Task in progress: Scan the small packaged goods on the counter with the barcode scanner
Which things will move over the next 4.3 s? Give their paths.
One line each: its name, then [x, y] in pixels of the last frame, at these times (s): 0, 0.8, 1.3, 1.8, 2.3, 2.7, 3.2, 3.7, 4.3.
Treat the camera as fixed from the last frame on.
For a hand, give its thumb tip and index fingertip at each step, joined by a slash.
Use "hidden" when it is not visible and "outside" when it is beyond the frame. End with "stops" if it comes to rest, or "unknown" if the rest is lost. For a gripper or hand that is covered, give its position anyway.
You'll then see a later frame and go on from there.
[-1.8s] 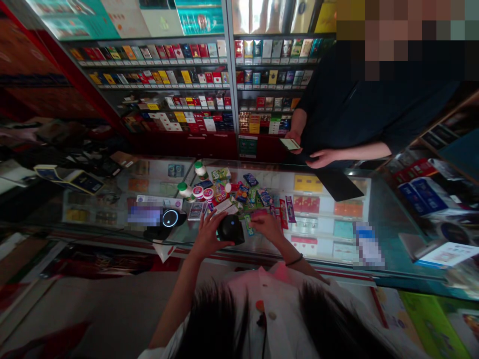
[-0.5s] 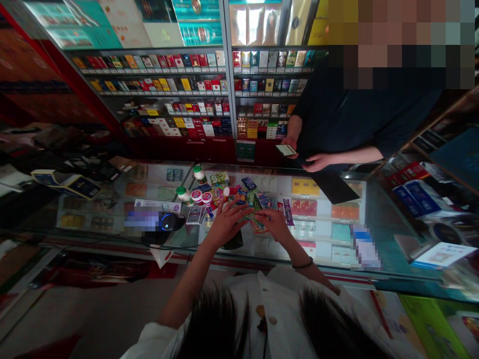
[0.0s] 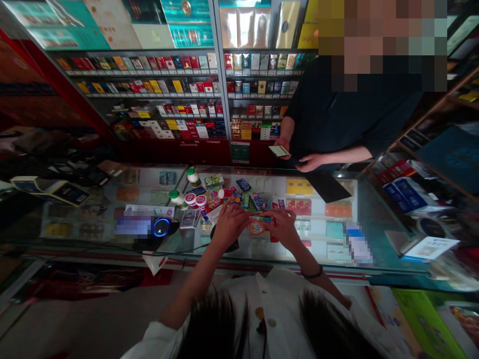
thin green gum pack: [259, 213] [298, 221] [326, 227] [331, 231] stops
red-orange small box: [257, 228] [257, 228] [257, 228] [257, 228] [257, 228] [257, 228] [257, 228] [263, 221] [269, 222]
left hand: [252, 221]/[254, 214] [281, 229]/[283, 217] [284, 230]/[286, 216] [278, 228]/[278, 214] [270, 225]/[268, 207] [266, 235]/[266, 218] [259, 233]/[262, 221] [259, 232]/[263, 224] [260, 235]/[265, 229]
right hand: [261, 219]/[260, 216] [295, 223]/[293, 222] [331, 228]/[329, 229] [333, 233]/[334, 229] [291, 224]/[295, 211] [273, 234]/[273, 219] [269, 227]/[267, 220] [278, 229]/[275, 223] [277, 222]/[272, 219]

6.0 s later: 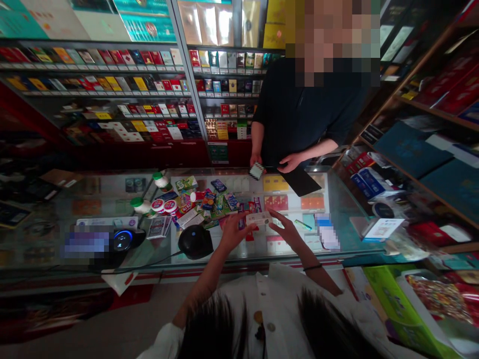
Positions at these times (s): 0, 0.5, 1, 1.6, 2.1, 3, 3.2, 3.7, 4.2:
right hand: [269, 224]/[268, 211] [270, 221]/[264, 214] [262, 222]/[261, 216] [267, 220]/[270, 214] [272, 214]/[270, 207] [263, 218]/[262, 213] [261, 220]/[258, 215] [258, 227]/[257, 213] [258, 233]/[257, 215]

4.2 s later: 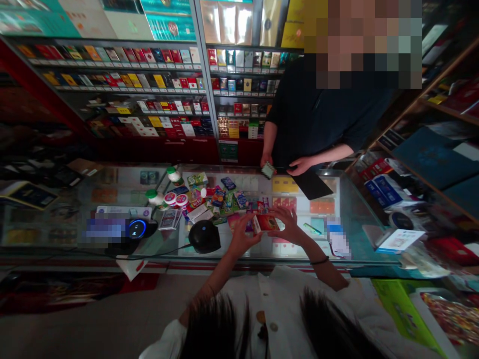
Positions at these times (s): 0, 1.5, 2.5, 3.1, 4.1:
red-orange small box: [266, 223] [230, 228] [250, 222] [251, 222] [310, 235]
left hand: [260, 233]/[256, 214] [215, 240]/[194, 221] [206, 236]/[194, 220] [223, 235]/[213, 217] [303, 239]/[305, 224]
right hand: [266, 232]/[266, 215] [229, 237]/[228, 219] [252, 227]/[253, 214] [250, 229]/[253, 213] [313, 240]/[319, 230]

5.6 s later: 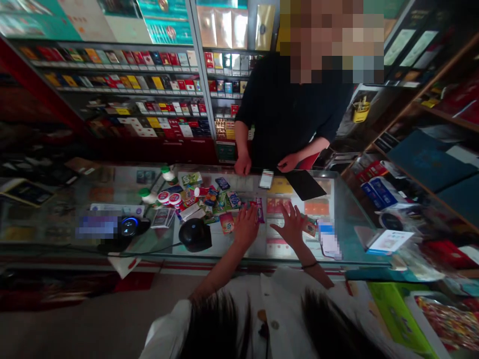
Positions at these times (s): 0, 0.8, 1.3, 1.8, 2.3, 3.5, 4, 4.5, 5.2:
red and white small box: [227, 223] [227, 223] [227, 221] [229, 220] [230, 224] [240, 218] [242, 217] [241, 213] [249, 216]
left hand: [256, 222]/[258, 207] [231, 234]/[230, 219] [229, 232]/[230, 222] [231, 228]/[229, 216] [231, 232]/[227, 219] [235, 223]/[233, 214] [235, 221]/[236, 215] [235, 217]/[236, 210] [250, 221]/[240, 209]
right hand: [273, 222]/[281, 204] [242, 236]/[243, 216] [245, 233]/[243, 225] [247, 234]/[243, 224] [247, 234]/[243, 219] [251, 220]/[249, 217] [249, 220]/[249, 210] [250, 223]/[248, 211] [259, 217]/[254, 213]

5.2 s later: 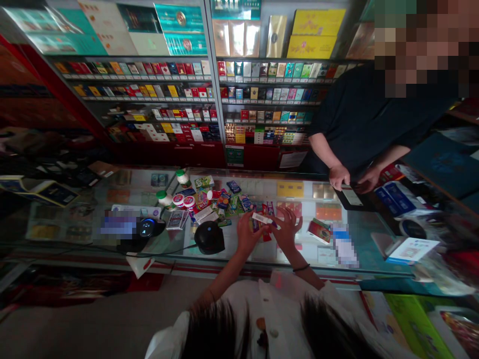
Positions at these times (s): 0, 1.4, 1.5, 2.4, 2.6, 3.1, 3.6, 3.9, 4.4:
red and white small box: [262, 219] [263, 219] [256, 221] [233, 230] [233, 229] [239, 227] [266, 224] [294, 228] hidden
left hand: [264, 224]/[254, 211] [263, 236]/[252, 207] [254, 240]/[244, 210] [219, 248]/[199, 221] [218, 247]/[198, 221] [223, 246]/[204, 217] [258, 238]/[256, 212] [272, 242]/[276, 218] [266, 238]/[266, 219]
right hand: [272, 220]/[268, 216] [263, 226]/[261, 210] [257, 229]/[256, 213] [238, 237]/[236, 221] [239, 236]/[238, 220] [243, 233]/[243, 217] [267, 229]/[268, 215] [296, 235]/[299, 224] unknown

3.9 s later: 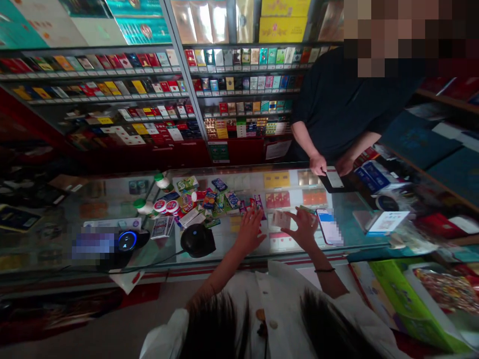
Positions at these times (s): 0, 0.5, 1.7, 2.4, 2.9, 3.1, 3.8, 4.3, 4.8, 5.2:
red and white small box: [281, 219] hidden [307, 220] stops
blue gum box: [232, 199] [232, 199] [233, 201] [239, 209] [244, 224] [246, 224] [248, 223] [250, 221] [250, 227] [247, 229]
left hand: [262, 235]/[263, 212] [256, 232]/[254, 214] [237, 218]/[233, 203] [237, 224]/[231, 208] [232, 229]/[232, 218] [235, 229]/[234, 218] [241, 232]/[234, 216] [239, 229]/[237, 221] [244, 232]/[244, 222] [246, 233]/[243, 222]

